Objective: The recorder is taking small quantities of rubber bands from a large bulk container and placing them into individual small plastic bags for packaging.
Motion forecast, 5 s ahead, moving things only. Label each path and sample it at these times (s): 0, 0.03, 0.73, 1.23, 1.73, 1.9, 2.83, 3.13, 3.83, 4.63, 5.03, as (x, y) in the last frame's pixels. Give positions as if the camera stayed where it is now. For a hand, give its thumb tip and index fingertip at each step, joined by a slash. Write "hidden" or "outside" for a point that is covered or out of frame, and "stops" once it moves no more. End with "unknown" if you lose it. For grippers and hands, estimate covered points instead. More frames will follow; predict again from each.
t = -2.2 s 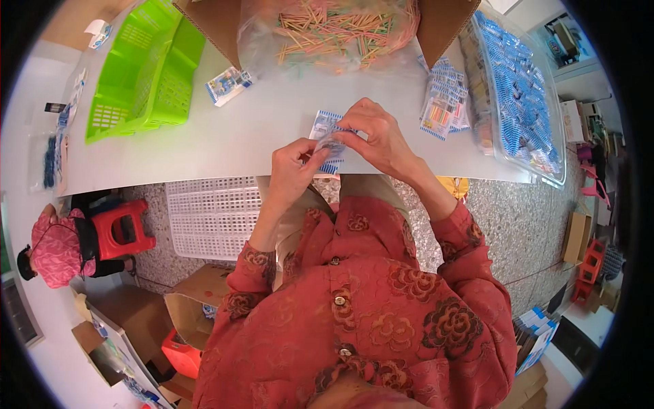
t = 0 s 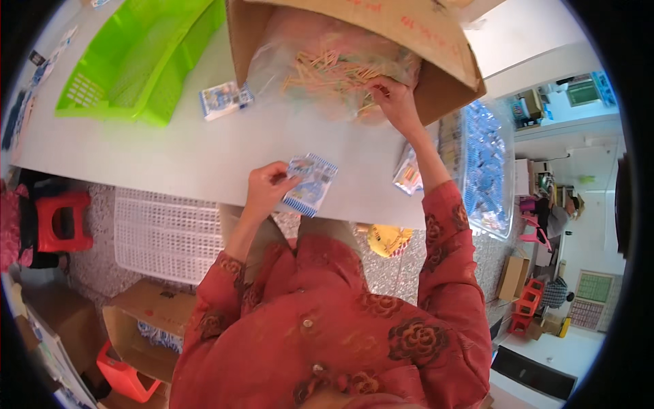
small blue-striped plastic bag: (298, 169) (299, 169) (299, 172) (299, 171) (298, 170) (299, 168) (303, 166) (308, 167) (311, 133) stops
bunch of colored sticks: hidden hidden hidden hidden (371, 90) (355, 118) (312, 173) (325, 164) (327, 116) (316, 127) (315, 129)
left hand: (293, 181)/(294, 168) (293, 182)/(294, 169) (293, 185)/(295, 171) (293, 183)/(295, 169) (294, 180)/(294, 173) (294, 179)/(292, 173) (300, 177)/(300, 174) (301, 177)/(301, 173) (302, 151)/(303, 139) (303, 149)/(305, 135) (301, 153)/(302, 141)
right hand: (372, 92)/(369, 88) (374, 89)/(371, 85) (375, 80)/(365, 70) (368, 82)/(360, 72) (365, 92)/(365, 90) (346, 124)/(346, 122) (321, 175)/(312, 169) (317, 171)/(314, 161) (322, 109)/(313, 116) (344, 89)/(323, 91) (327, 104)/(310, 109)

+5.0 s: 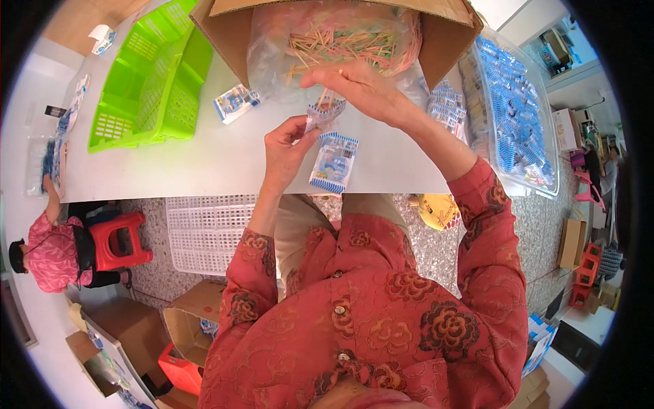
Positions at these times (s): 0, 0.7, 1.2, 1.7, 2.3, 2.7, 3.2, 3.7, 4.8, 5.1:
small blue-striped plastic bag: (324, 115) (314, 138) (306, 127) (308, 129) (323, 129) (326, 131) (320, 124) (321, 115) (324, 116) (323, 120)
bunch of colored sticks: (325, 107) (315, 123) (309, 133) (310, 136) (323, 131) (325, 136) (322, 134) (320, 125) (324, 127) (324, 130)
pink stick: hidden hidden hidden hidden (343, 99) (341, 119) hidden hidden hidden hidden
left hand: (317, 133)/(316, 121) (313, 147)/(312, 136) (303, 144)/(299, 130) (307, 144)/(303, 132) (317, 147)/(315, 134) (316, 148)/(316, 135) (309, 138)/(314, 126) (303, 129)/(308, 118) (318, 134)/(318, 129) (321, 136)/(320, 131)
right hand: (318, 80)/(309, 89) (311, 118)/(300, 114) (367, 88)/(367, 84) (369, 90)/(365, 89) (362, 97)/(353, 89) (356, 110)/(357, 107) (331, 93)/(327, 88) (330, 111)/(327, 107) (331, 119)/(322, 109) (335, 120)/(328, 118)

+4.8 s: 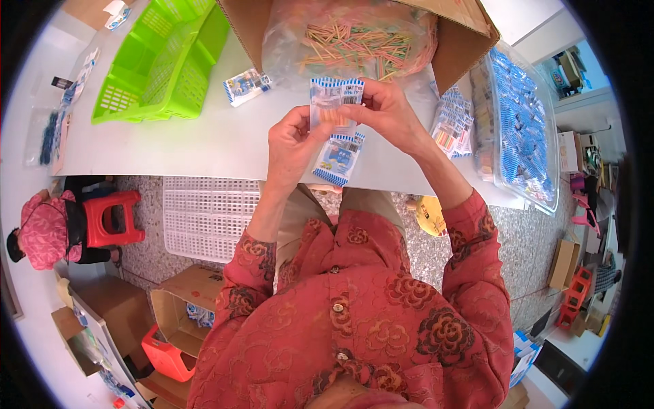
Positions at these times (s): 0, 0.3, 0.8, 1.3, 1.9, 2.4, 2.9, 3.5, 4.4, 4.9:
small blue-striped plastic bag: (335, 105) (334, 110) (347, 118) (429, 143) (440, 144) stops
bunch of colored sticks: (334, 117) (333, 120) (344, 128) (423, 148) (439, 149) stops
left hand: (327, 123)/(327, 119) (330, 126)/(329, 121) (343, 136)/(342, 127) (317, 147)/(316, 136) (335, 170)/(316, 142) (339, 169)/(321, 141) unknown
right hand: (341, 110)/(333, 100) (345, 111)/(338, 109) (358, 119)/(348, 110) (424, 141)/(427, 132) (393, 147)/(404, 122) (345, 152)/(350, 126) (349, 147)/(356, 123) (349, 148)/(353, 136) (358, 140)/(362, 136) (353, 150)/(357, 130)

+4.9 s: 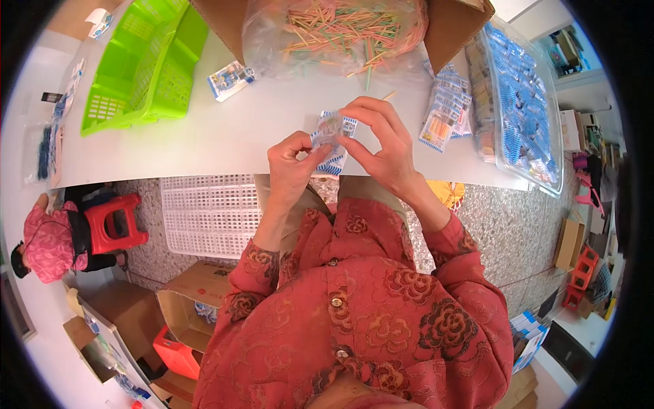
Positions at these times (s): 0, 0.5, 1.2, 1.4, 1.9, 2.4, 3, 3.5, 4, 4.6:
small blue-striped plastic bag: (328, 134) (321, 152) (299, 135) (300, 135) (300, 131) (303, 131) (303, 131) (327, 121) (335, 124) (304, 125)
bunch of colored sticks: hidden hidden hidden hidden hidden (383, 48) (371, 79) (354, 83) (347, 101) (310, 113)
left hand: (327, 148)/(319, 151) (319, 153)/(315, 151) (297, 144)/(293, 133) (301, 143)/(296, 132) (304, 142)/(300, 146) (305, 141)/(302, 144) (305, 142)/(299, 144) (324, 134)/(318, 135) (331, 135)/(325, 132) (302, 136)/(298, 131)
right hand: (344, 136)/(346, 115) (334, 160)/(332, 150) (384, 99)/(381, 97) (382, 68)/(382, 67) (369, 49)/(375, 41) (375, 49)/(380, 46) (365, 80)/(365, 78) (348, 90)/(345, 85) (340, 112)/(339, 108) (353, 79)/(350, 70)

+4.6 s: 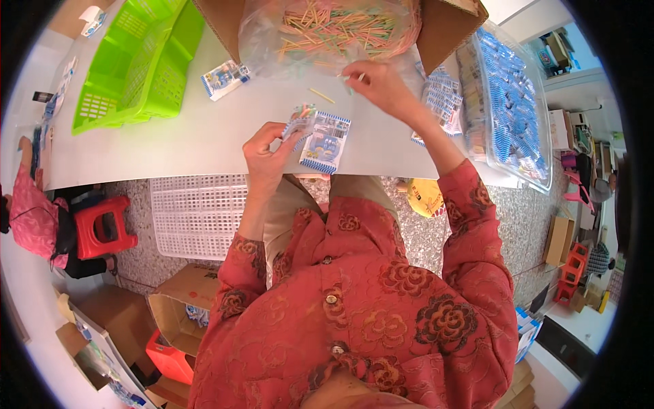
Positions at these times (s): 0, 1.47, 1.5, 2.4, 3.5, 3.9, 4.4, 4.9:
small blue-striped plastic bag: (299, 125) (313, 125) (313, 125) (298, 131) (300, 131) (307, 129) (319, 129) (314, 130)
bunch of colored sticks: (305, 112) (316, 116) (317, 117) (302, 121) (304, 119) (312, 119) (321, 124) (316, 127)
few green and yellow sticks: (345, 82) (325, 87) (321, 90) hidden hidden hidden hidden hidden
few pink and orange sticks: hidden hidden hidden hidden hidden (371, 76) (337, 102) (321, 105)
left hand: (296, 136)/(292, 131) (306, 138)/(303, 136) (307, 138)/(304, 137) (299, 142)/(295, 141) (297, 144)/(296, 135) (305, 141)/(301, 141) (311, 144)/(310, 139) (311, 143)/(309, 138)
right hand: (347, 80)/(344, 71) (326, 90)/(324, 85) (325, 94)/(323, 89) (367, 63)/(361, 53) (357, 76)/(351, 69) (375, 83)/(371, 80) (331, 113)/(327, 107) (319, 118)/(313, 104)

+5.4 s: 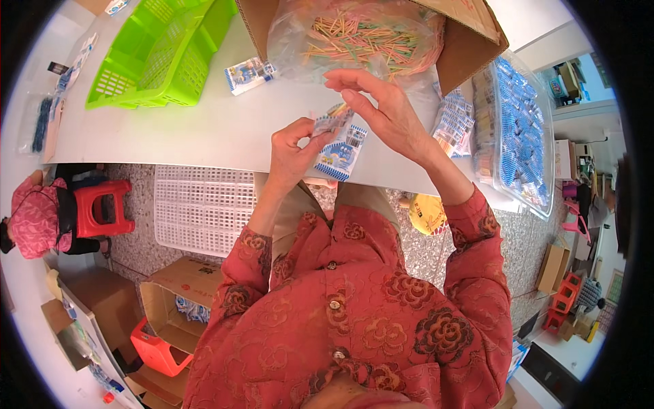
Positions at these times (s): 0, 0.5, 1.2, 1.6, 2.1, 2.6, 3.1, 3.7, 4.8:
small blue-striped plastic bag: (332, 124) (327, 122) (323, 125) (321, 128) (403, 155) (441, 152) stops
bunch of colored sticks: (335, 118) (329, 126) (325, 132) (324, 135) (400, 163) (439, 156) stops
left hand: (326, 138)/(326, 133) (325, 136)/(329, 125) (310, 130)/(313, 127) (314, 135)/(313, 132) (300, 136)/(300, 129) (287, 133)/(277, 127) (302, 122)/(298, 123) (326, 140)/(316, 116) (332, 160)/(316, 133)
right hand: (346, 96)/(330, 84) (341, 106)/(328, 82) (336, 119)/(331, 104) (329, 128)/(325, 116) (399, 153)/(400, 139) (448, 145)/(463, 132) (410, 157)/(409, 148) (355, 147)/(365, 119) (355, 139)/(359, 132)

